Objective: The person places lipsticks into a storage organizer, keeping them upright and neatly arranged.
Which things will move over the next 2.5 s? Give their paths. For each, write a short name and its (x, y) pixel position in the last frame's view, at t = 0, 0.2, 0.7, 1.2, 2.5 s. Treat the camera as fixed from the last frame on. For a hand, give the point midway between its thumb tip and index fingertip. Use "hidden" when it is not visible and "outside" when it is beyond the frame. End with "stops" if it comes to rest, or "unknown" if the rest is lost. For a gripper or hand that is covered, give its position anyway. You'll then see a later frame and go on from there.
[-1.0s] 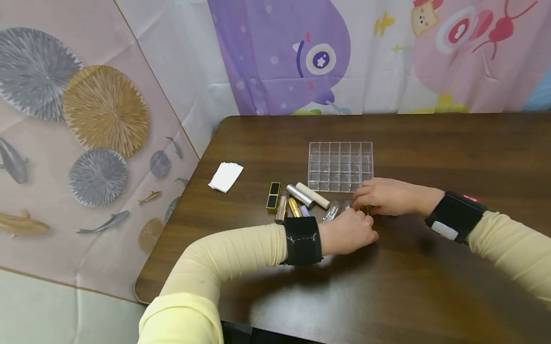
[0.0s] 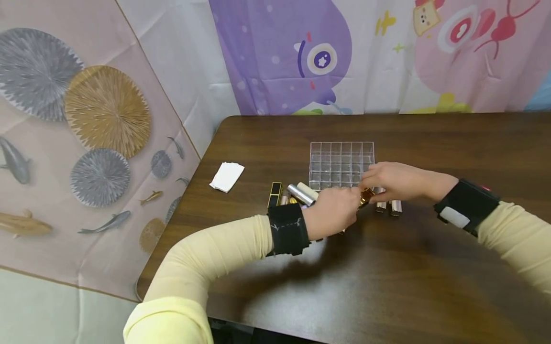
square gold lipstick with black top: (365, 198) (355, 185) (336, 150) (324, 138) (316, 146)
left hand: (347, 204) (337, 190) (320, 160) (295, 167) (294, 176)
right hand: (357, 196) (352, 183) (339, 148) (325, 132) (311, 137)

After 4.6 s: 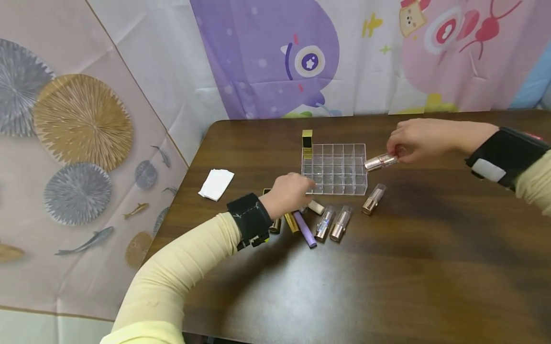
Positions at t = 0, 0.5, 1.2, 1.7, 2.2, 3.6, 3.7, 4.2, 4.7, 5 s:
clear-capped rose gold lipstick: (381, 161) (344, 133) (316, 141) (317, 144) (318, 148) stops
clear-capped rose gold lipstick: (374, 199) (374, 199) (374, 199) (374, 199) (374, 199) (369, 202) (373, 197) (360, 147) (331, 143) (327, 146)
left hand: (308, 192) (306, 187) (270, 196) (262, 199) (258, 199) (300, 174) (301, 174) (302, 178) (302, 183) (302, 183)
right hand: (387, 160) (336, 128) (310, 140) (311, 143) (371, 154) (370, 197) (375, 192) (356, 144) (324, 138) (318, 139)

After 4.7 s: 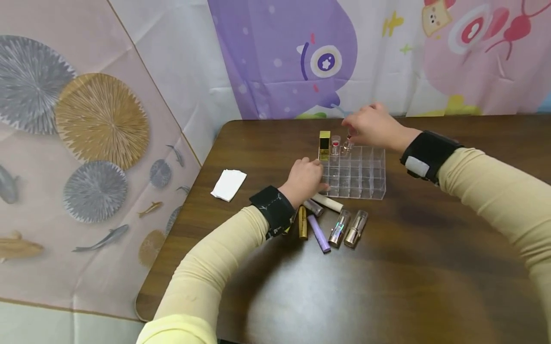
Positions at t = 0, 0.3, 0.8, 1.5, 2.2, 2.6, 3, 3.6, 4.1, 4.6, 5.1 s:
clear-capped rose gold lipstick: (356, 228) (356, 228) (356, 228) (356, 228) (356, 228) (356, 228) (356, 230) (377, 151) (359, 142) stops
left hand: (318, 182) (318, 183) (318, 183) (318, 184) (319, 184) (319, 185) (319, 185) (319, 184) (318, 183) (318, 183) (303, 172)
right hand: (341, 136) (335, 137) (336, 137) (336, 141) (364, 133) (358, 211) (355, 221) (366, 144) (352, 134) (348, 139) (365, 136)

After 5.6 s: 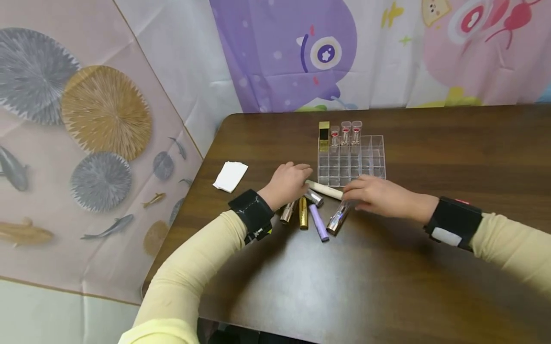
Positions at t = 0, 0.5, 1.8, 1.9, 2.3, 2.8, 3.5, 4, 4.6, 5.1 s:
clear-capped shiny metallic lipstick: (338, 218) (338, 218) (396, 211) (406, 209) (433, 176) (429, 126) (389, 108) (367, 126) (368, 130) (366, 133)
left hand: (305, 177) (317, 171) (322, 170) stops
right hand: (342, 201) (337, 208) (394, 206) (405, 203) (427, 174) (422, 125) (382, 102) (360, 118) (359, 127) (356, 132)

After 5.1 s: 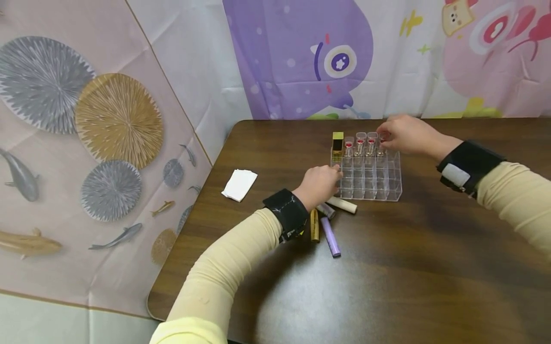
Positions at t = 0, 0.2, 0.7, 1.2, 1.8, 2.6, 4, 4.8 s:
long cream lipstick tube: (341, 204) (341, 204) (341, 204) (336, 201) (338, 202) (377, 180) (395, 146) (392, 146)
left hand: (334, 182) (334, 182) (333, 178) (329, 181) (331, 183) (350, 184) (404, 132) unknown
right hand: (371, 142) (371, 142) (353, 171) (345, 207) (351, 205) (388, 185) (439, 191) unknown

